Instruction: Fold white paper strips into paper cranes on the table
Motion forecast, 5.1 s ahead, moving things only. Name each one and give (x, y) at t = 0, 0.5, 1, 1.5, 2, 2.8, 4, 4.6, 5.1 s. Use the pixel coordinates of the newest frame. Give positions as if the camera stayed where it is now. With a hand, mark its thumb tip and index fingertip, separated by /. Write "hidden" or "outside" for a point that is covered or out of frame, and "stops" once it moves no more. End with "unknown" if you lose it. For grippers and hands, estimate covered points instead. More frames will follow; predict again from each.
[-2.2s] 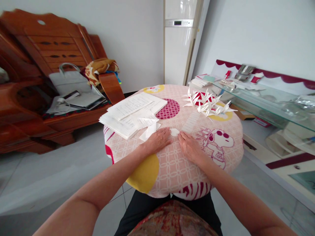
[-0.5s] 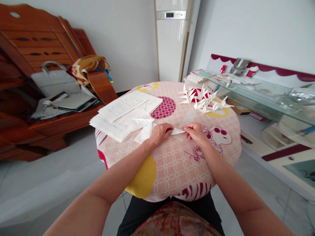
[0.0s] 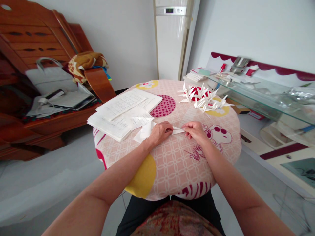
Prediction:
left hand: (170, 131)/(173, 132) (172, 132)/(176, 127) (173, 132)/(177, 129) (173, 132)/(177, 129) (172, 133)/(176, 129) (172, 132)/(179, 129) (170, 131)/(173, 131) stops
right hand: (183, 128)/(182, 129) (187, 128)/(185, 128) (186, 128)/(185, 128) (185, 132)/(183, 129) (184, 130)/(184, 127) (182, 130)/(181, 127) (181, 130)/(181, 131) (174, 131)/(172, 130) (174, 139)/(174, 137)

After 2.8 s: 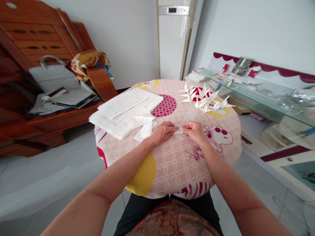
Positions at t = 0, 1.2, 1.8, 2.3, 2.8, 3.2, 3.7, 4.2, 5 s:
left hand: (173, 131)/(179, 128) (171, 131)/(174, 130) (170, 130)/(173, 132) (169, 130)/(172, 131) (170, 132)/(172, 134) (170, 131)/(172, 133) (170, 131)/(171, 133) (169, 124)/(168, 127) (166, 125)/(164, 129)
right hand: (183, 130)/(182, 127) (182, 130)/(181, 131) (175, 131)/(172, 130) (174, 138)/(174, 137) (176, 136)/(176, 140) (174, 135)/(176, 138) (174, 133)/(174, 136) (174, 130)/(173, 132) (176, 127)/(178, 129)

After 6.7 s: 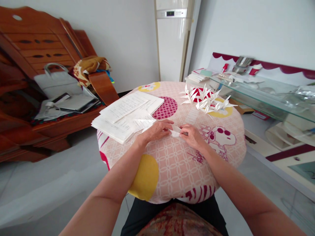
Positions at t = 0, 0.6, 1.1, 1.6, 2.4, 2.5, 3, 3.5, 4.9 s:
left hand: (169, 132)/(173, 133) (170, 130)/(172, 132) (167, 132)/(174, 134) (169, 130)/(169, 133) (165, 128)/(167, 130) (165, 128)/(167, 130) (167, 129)/(166, 130) (174, 131)/(175, 132) (171, 133)/(180, 135)

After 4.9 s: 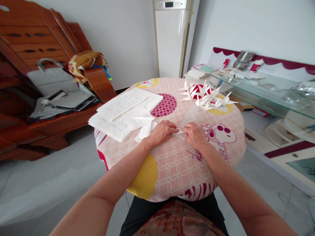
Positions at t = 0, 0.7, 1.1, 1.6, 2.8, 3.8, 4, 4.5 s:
small folded white paper: (179, 132) (170, 129) (170, 130) (170, 130) (168, 130) stops
left hand: (170, 131)/(179, 132) (163, 124)/(166, 124) (167, 124)/(167, 128) (167, 124)/(168, 127) (163, 126)/(164, 126) (164, 128)/(163, 129) stops
right hand: (186, 133)/(182, 135) (171, 145)/(173, 131) (171, 145)/(172, 130) (171, 145)/(172, 130) (170, 147)/(167, 134) (171, 146)/(170, 132) (171, 146)/(170, 132) unknown

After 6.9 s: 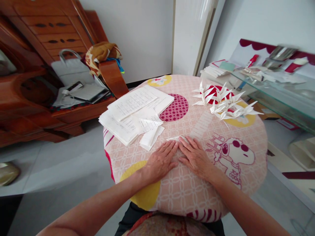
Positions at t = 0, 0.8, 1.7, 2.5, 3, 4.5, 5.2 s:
small folded white paper: (176, 140) (178, 140) (180, 141) (180, 140) (178, 140) (180, 139) (181, 130)
left hand: (177, 164)/(180, 145) (177, 162)/(178, 146) (183, 161)/(179, 140) (183, 157)/(178, 139) (175, 156)/(173, 138) (175, 136)/(176, 135) (173, 128)/(176, 127)
right hand: (180, 157)/(176, 144) (180, 158)/(179, 142) (184, 156)/(182, 141) (183, 154)/(182, 141) (182, 155)/(181, 140) (186, 141)/(184, 141) (187, 129)/(185, 127)

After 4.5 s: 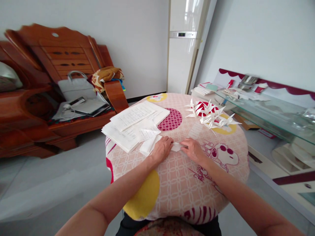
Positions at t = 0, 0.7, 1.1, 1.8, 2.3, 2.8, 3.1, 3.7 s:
small folded white paper: (176, 147) (177, 139) stops
left hand: (172, 144)/(173, 143) (170, 137)/(172, 136) (170, 139)/(177, 139) (175, 141)/(177, 142) stops
right hand: (182, 148)/(180, 149) (182, 137)/(180, 136) (184, 139)/(179, 141) (179, 141)/(178, 145) stops

